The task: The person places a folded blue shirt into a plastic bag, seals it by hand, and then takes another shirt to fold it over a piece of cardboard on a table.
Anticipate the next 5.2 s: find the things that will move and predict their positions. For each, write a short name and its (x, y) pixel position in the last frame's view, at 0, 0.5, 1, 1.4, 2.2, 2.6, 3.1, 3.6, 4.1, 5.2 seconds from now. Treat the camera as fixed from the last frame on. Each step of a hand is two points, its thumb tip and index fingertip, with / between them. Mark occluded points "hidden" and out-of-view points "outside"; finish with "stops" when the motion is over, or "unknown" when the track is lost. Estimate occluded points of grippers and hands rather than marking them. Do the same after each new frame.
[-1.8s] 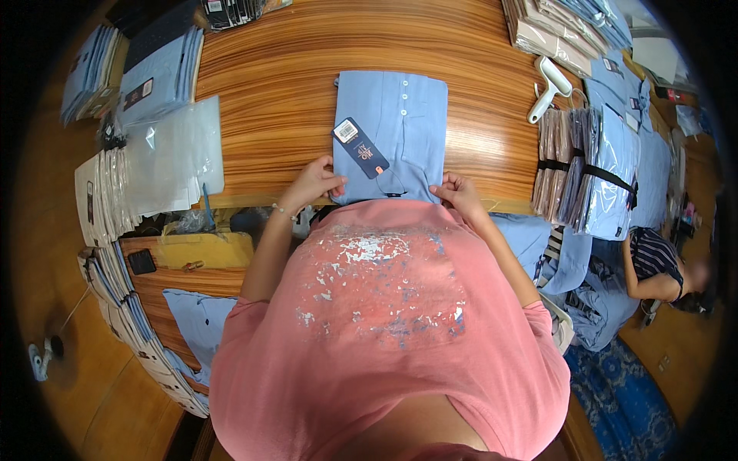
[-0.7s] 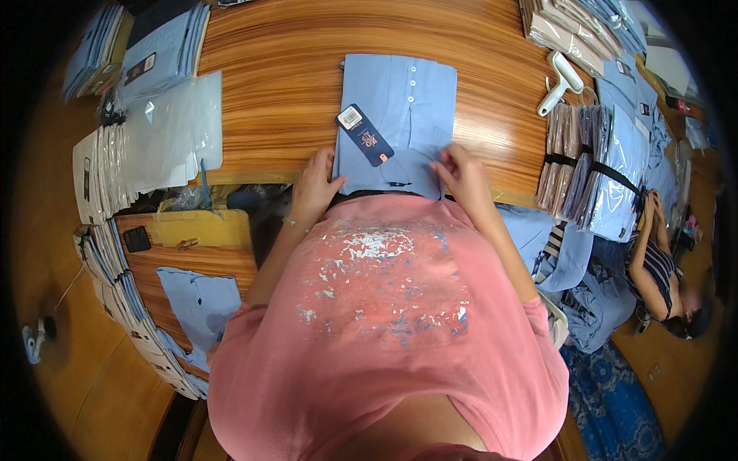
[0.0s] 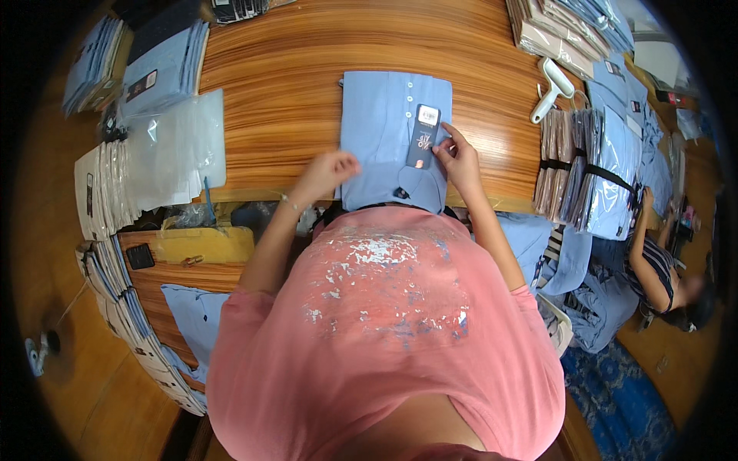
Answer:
clear plastic bag: (175, 148) (175, 148) (168, 158) (155, 164) (164, 10) outside (414, 14) (399, 46) (393, 21) (405, 37)
left hand: (356, 168)/(354, 165) (353, 80)/(353, 87) (193, 162)/(168, 159) (195, 159)/(171, 156) (188, 65)/(145, 85) outside (340, 21)/(371, 33) (356, 63)/(362, 58) (355, 69)/(353, 69) (357, 83)/(353, 78)
right hand: (435, 150)/(440, 130) (430, 148)/(437, 121) (398, 111)/(395, 91) (173, 146)/(159, 135) outside outside (461, 10)/(445, 1) (445, 77)/(441, 69) (437, 77)/(440, 78) (452, 96)/(451, 91)

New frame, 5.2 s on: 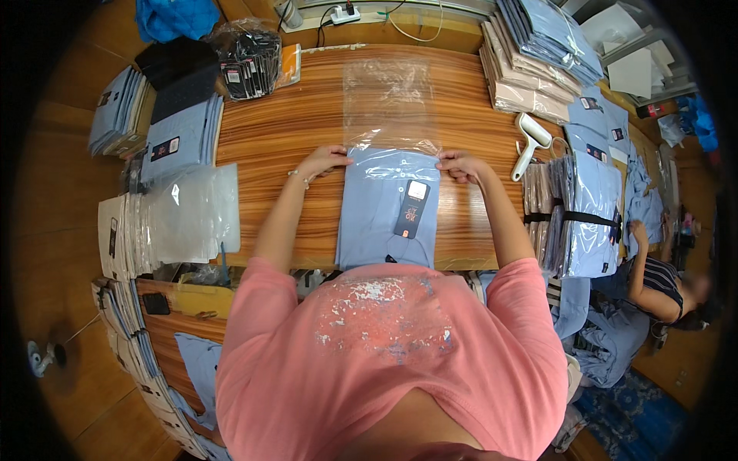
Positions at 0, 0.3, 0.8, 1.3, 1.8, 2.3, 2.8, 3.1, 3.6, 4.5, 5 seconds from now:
folded blue shirt with hang tag: (390, 209) (390, 209) (390, 209) (390, 209) (390, 209) (384, 212) (382, 212) (388, 152) (387, 168) (399, 154) (393, 150)
clear plastic bag: (391, 118) (397, 120) (396, 118) (395, 117) (386, 182) (384, 193) (382, 211) (387, 160) (387, 172) (399, 160) (394, 157)
left hand: (353, 162)/(350, 157) (356, 165)/(352, 156) (351, 163)/(342, 155) (348, 160)/(341, 163) (347, 247)/(335, 241) (344, 224)/(344, 222) (345, 269)/(343, 269) (343, 206)/(340, 198) (386, 227)/(397, 191) (391, 222)/(393, 217) (391, 224)/(396, 214)
right hand: (437, 167)/(437, 162) (433, 182)/(435, 173) (434, 183)/(439, 173) (442, 170)/(444, 168) (433, 256)/(436, 251) (428, 225)/(433, 216) (429, 271)/(427, 261) (430, 206)/(429, 197) (415, 222)/(414, 200) (409, 210)/(401, 201) (401, 195)/(385, 177)

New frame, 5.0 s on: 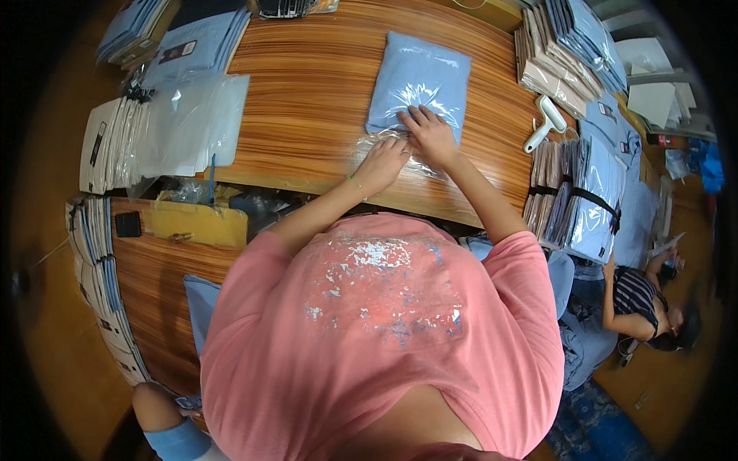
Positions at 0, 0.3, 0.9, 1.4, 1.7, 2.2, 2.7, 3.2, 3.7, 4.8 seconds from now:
left hand: (399, 163)/(406, 154) (410, 152)/(408, 135) (387, 191)/(386, 171) (423, 147)/(444, 138) (419, 150)/(443, 139) (420, 150)/(444, 139) (421, 149)/(442, 138) (419, 150)/(443, 137) (418, 149)/(440, 136) (354, 143)/(361, 137)
right hand: (415, 137)/(403, 114) (419, 129)/(407, 108) (410, 144)/(409, 126) (372, 165)/(372, 161) (372, 175)/(368, 167) (372, 208)/(366, 202) (413, 185)/(413, 180) (437, 185)/(437, 175) (442, 195)/(444, 190) (449, 172)/(447, 163)

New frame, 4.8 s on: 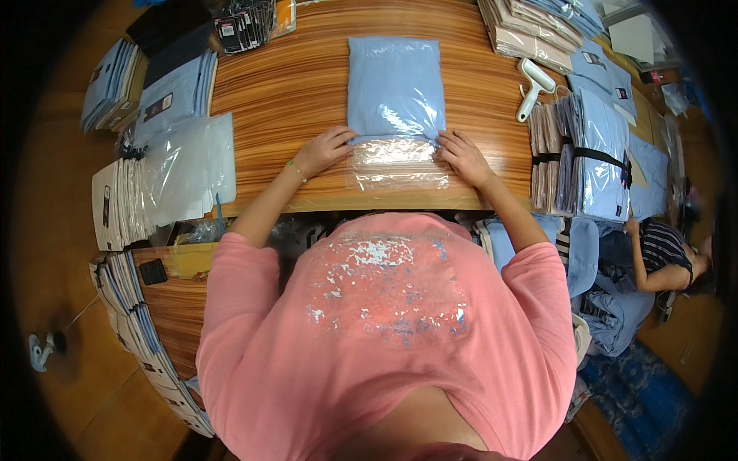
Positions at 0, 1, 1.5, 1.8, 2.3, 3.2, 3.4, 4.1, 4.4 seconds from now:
folded blue shirt with hang tag: (395, 90) (394, 87) (399, 80) (399, 80) (399, 79) (393, 80) (387, 66) (394, 91) (395, 87)
clear plastic bag: (397, 106) (394, 87) (399, 80) (399, 80) (399, 79) (393, 80) (387, 66) (394, 91) (395, 87)
left hand: (346, 152)/(351, 145) (356, 104)/(353, 107) (352, 74)/(354, 77) (356, 73)/(356, 77) (362, 76)/(356, 76) (353, 134)/(352, 101) (354, 108)/(356, 83) (386, 52)/(376, 41) (390, 58)/(381, 48)
right hand: (447, 159)/(443, 151) (439, 102)/(439, 107) (438, 99)/(436, 101) (446, 94)/(441, 96) (438, 98)/(442, 102) (432, 132)/(429, 114) (424, 103)/(420, 91) (397, 50)/(402, 35) (396, 59)/(400, 46)

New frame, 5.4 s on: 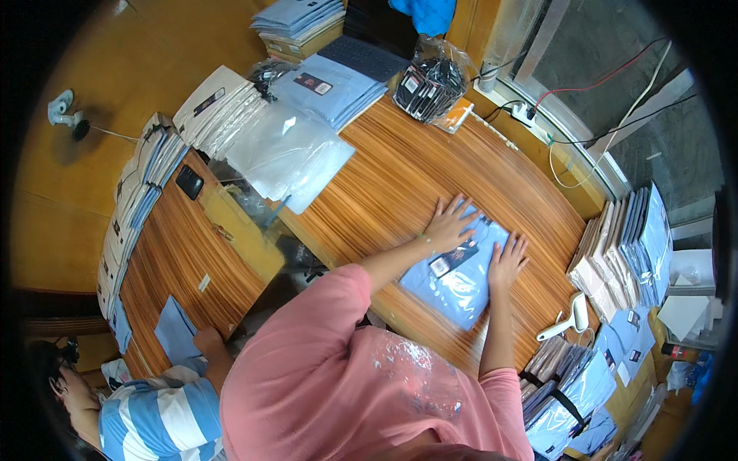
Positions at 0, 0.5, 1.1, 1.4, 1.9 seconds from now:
folded blue shirt with hang tag: (459, 270) (440, 286) (437, 252) (380, 99) (322, 90)
clear plastic bag: (459, 270) (440, 286) (437, 252) (380, 99) (322, 90)
clear plastic bag: (300, 108) (300, 108) (298, 110) (289, 150) (283, 147)
left hand: (473, 230)/(480, 209) (450, 244)/(454, 225) (337, 100)/(325, 85) (318, 144)/(310, 141) (310, 147)/(307, 143)
right hand: (497, 242)/(516, 230) (482, 263)/(494, 254) (463, 248)/(471, 237) (399, 85)/(408, 68) (349, 79)/(353, 59)

